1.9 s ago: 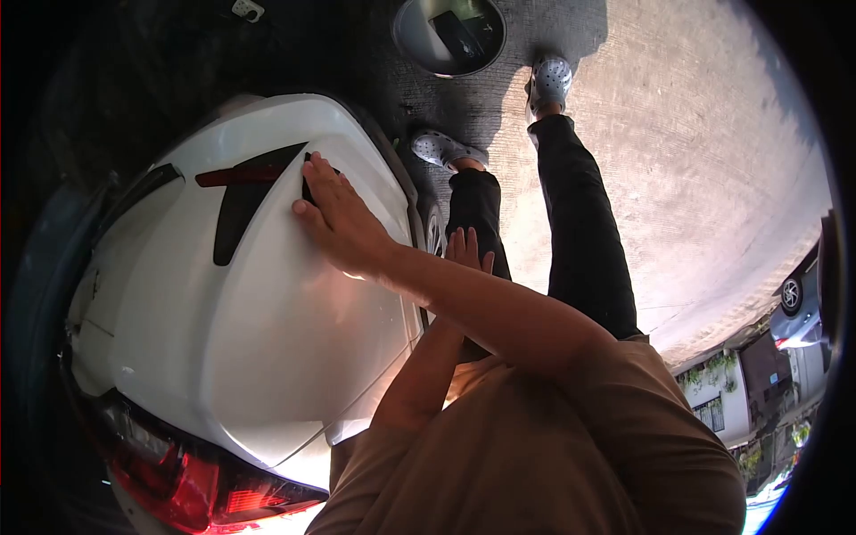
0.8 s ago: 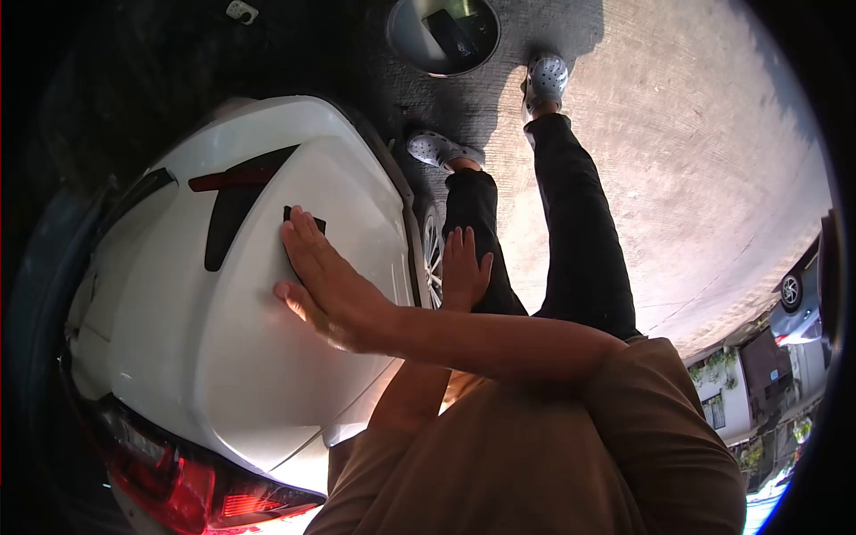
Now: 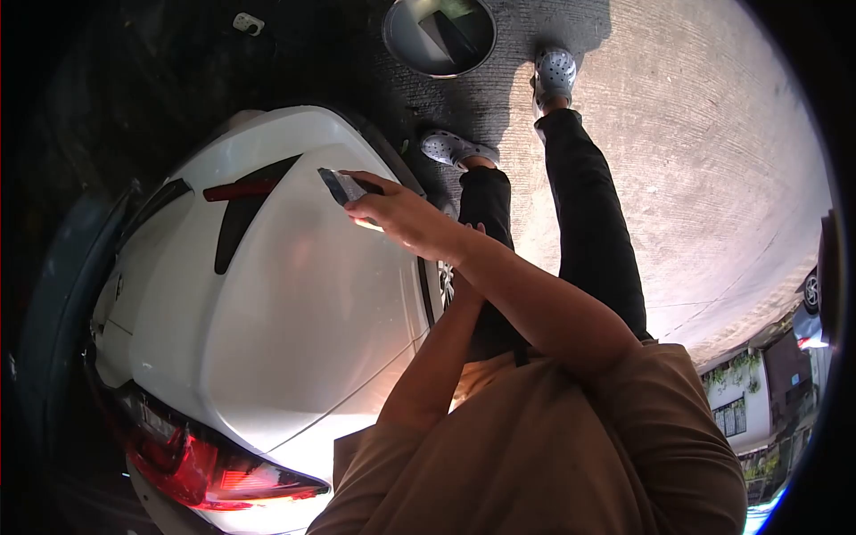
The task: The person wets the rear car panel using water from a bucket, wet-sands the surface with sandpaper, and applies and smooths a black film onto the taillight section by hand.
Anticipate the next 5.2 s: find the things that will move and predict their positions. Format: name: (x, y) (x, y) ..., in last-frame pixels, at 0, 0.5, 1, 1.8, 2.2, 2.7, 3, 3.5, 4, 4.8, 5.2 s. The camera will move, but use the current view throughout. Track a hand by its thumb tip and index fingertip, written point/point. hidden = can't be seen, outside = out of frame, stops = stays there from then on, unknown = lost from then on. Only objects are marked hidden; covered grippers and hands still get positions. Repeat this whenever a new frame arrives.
black sandpaper sheet: (348, 190) (304, 193) (302, 189) (300, 182) (300, 187) (297, 224) (287, 230) (270, 221) (265, 220) (274, 200) (278, 215)
left hand: (500, 255)/(482, 226) (499, 253)/(477, 227) (494, 243)/(479, 218) (492, 239)/(478, 214) (492, 236)/(476, 212) (490, 233)/(472, 208) (493, 237)/(473, 211) (504, 241)/(480, 210) (501, 245)/(475, 214) (504, 244)/(477, 213) (507, 241)/(481, 208)
right hand: (349, 204)/(343, 186) (292, 230)/(312, 185) unknown

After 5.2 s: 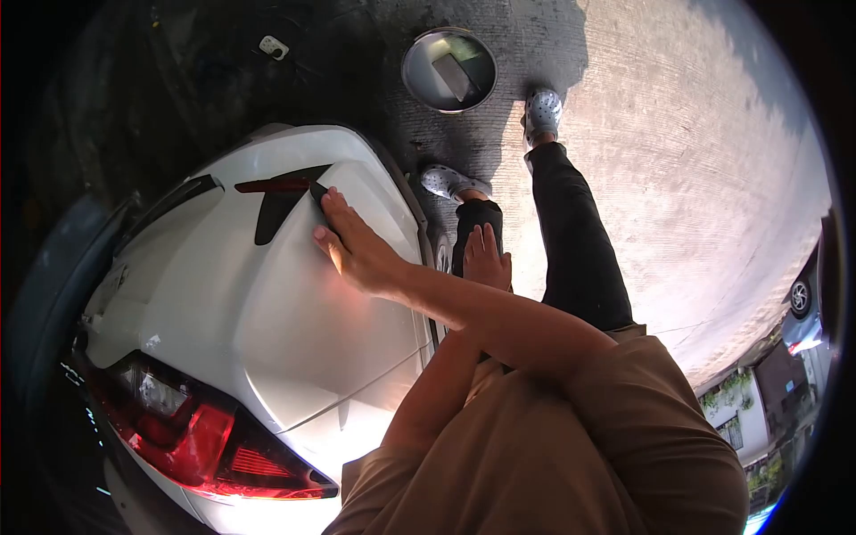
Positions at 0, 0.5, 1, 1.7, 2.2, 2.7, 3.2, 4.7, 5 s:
black sandpaper sheet: (321, 202) (334, 188) (333, 217) (342, 227) (337, 190) (328, 169) (314, 222) (706, 259) (639, 345)
left hand: (507, 250)/(485, 221) (501, 259)/(487, 231) (508, 271)/(492, 247) (506, 275)/(489, 253) (503, 275)/(487, 251) (494, 282)/(479, 263) (498, 277)/(480, 256) (363, 283)/(345, 229) (373, 251)/(357, 200)
right hand: (316, 231)/(331, 197) (321, 205)/(340, 178) (327, 245)/(341, 216) (337, 251)/(347, 220) (334, 209)/(343, 185) (325, 189)/(336, 167) (312, 254)/(324, 214) (717, 251)/(706, 249) (652, 342)/(642, 337)

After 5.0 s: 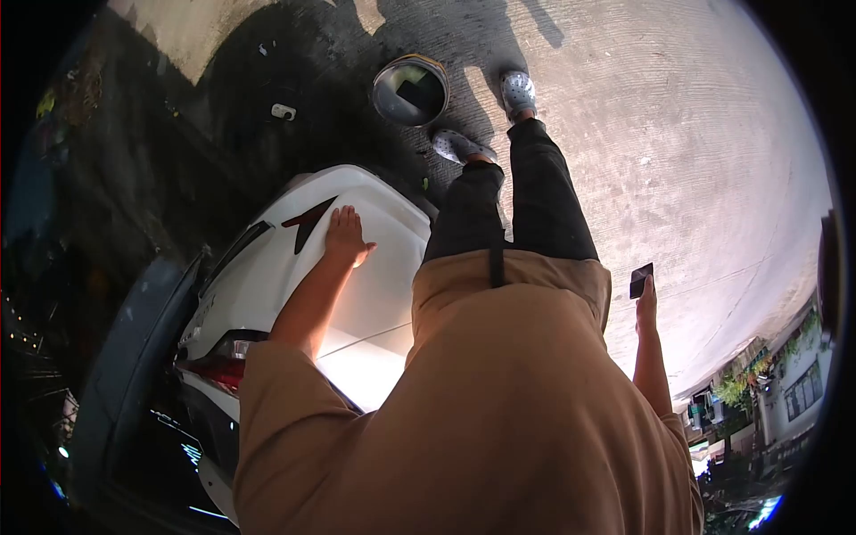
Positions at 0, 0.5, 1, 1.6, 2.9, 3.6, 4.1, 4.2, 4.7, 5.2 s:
black sandpaper sheet: (641, 281) (607, 294) (600, 278) (635, 304) (679, 219) (683, 244) (681, 280) (678, 287) (665, 260) (668, 237)
left hand: (373, 244)/(356, 214) (384, 255)/(365, 221) (390, 287)/(374, 248) (403, 263)/(389, 229) (394, 337)/(376, 310) (354, 270)/(333, 241) (366, 224)/(350, 194) (368, 213)/(353, 190) (356, 219)/(344, 205) (353, 200)/(341, 190)
right hand: (648, 274)/(646, 272) (617, 291)/(610, 287) (608, 276)/(599, 272) (642, 300)/(639, 297) (683, 213)/(677, 210) (687, 239)/(683, 233) (687, 293)/(691, 282) (684, 303)/(688, 287) (678, 266)/(677, 259) (683, 233)/(680, 227)

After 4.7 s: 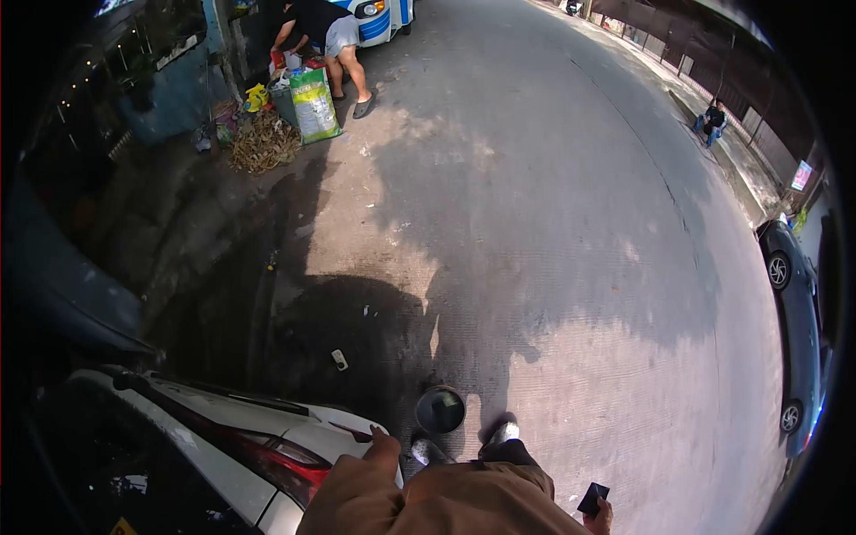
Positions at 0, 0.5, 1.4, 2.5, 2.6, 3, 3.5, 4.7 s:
black sandpaper sheet: (593, 499) (594, 480) (467, 370) (441, 387) (444, 377) (480, 331) (498, 326) (435, 393)
left hand: (395, 454)/(386, 443) (403, 442)/(393, 433) (444, 420)/(439, 422) (431, 420)/(431, 425) (426, 425)/(421, 427) (396, 447)/(385, 431) (391, 447)/(383, 433) (393, 440)/(380, 433)
right hand: (602, 498)/(600, 497) (603, 474)/(601, 474) (471, 372)/(465, 371) (441, 388)/(437, 384) (440, 376)/(436, 375) (470, 324)/(469, 329) (493, 316)/(490, 322) (421, 384)/(424, 391)

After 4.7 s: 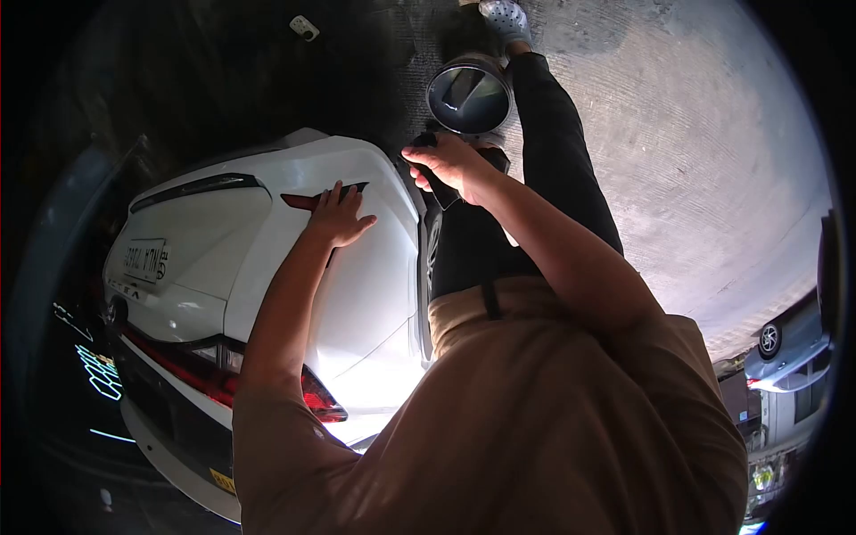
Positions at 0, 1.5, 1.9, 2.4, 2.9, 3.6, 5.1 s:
black sandpaper sheet: (435, 169) (373, 203) (372, 210) (370, 210) (378, 201) (371, 214) (368, 228)
left hand: (373, 218)/(357, 194) (325, 328)/(318, 317) (325, 331)/(318, 321) (327, 334)/(319, 324) (330, 336)/(320, 329) (327, 334)/(317, 327) (327, 328)/(316, 320)
right hand: (402, 149)/(411, 163) (356, 199)/(364, 207) (353, 207)/(361, 214) (351, 211)/(360, 216) (359, 193)/(366, 202) (354, 204)/(364, 215) (351, 215)/(361, 228)

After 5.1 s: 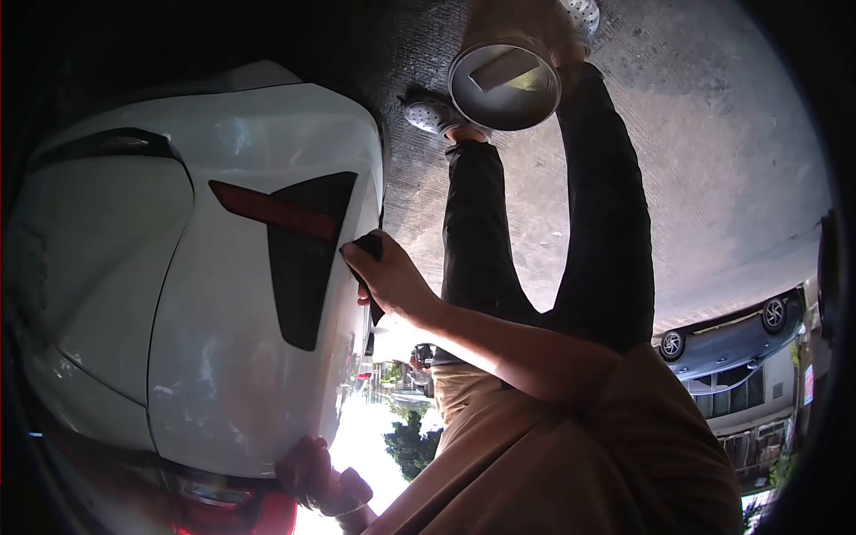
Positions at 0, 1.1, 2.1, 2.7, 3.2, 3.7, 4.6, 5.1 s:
black sandpaper sheet: (366, 267) (372, 247) (368, 253) (371, 238) (381, 203) (381, 199) (362, 228) (359, 234)
right hand: (343, 244)/(350, 260) (351, 226)/(356, 237) (349, 232)/(356, 245) (347, 228)/(355, 237) (355, 198)/(361, 208) (354, 199)/(363, 208) (341, 239)/(356, 246) (337, 249)/(353, 258)

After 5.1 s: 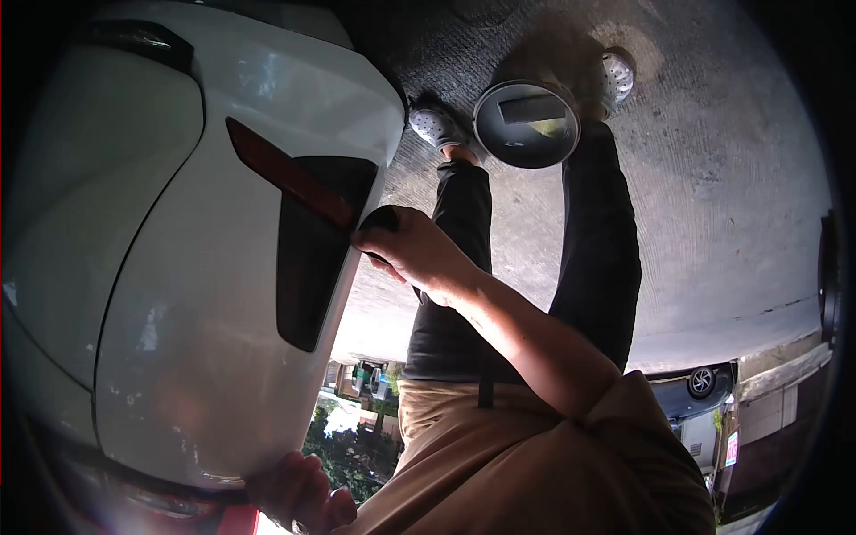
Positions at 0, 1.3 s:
black sandpaper sheet: (380, 233) (399, 207)
right hand: (353, 242)/(364, 255) (373, 194)/(380, 212)

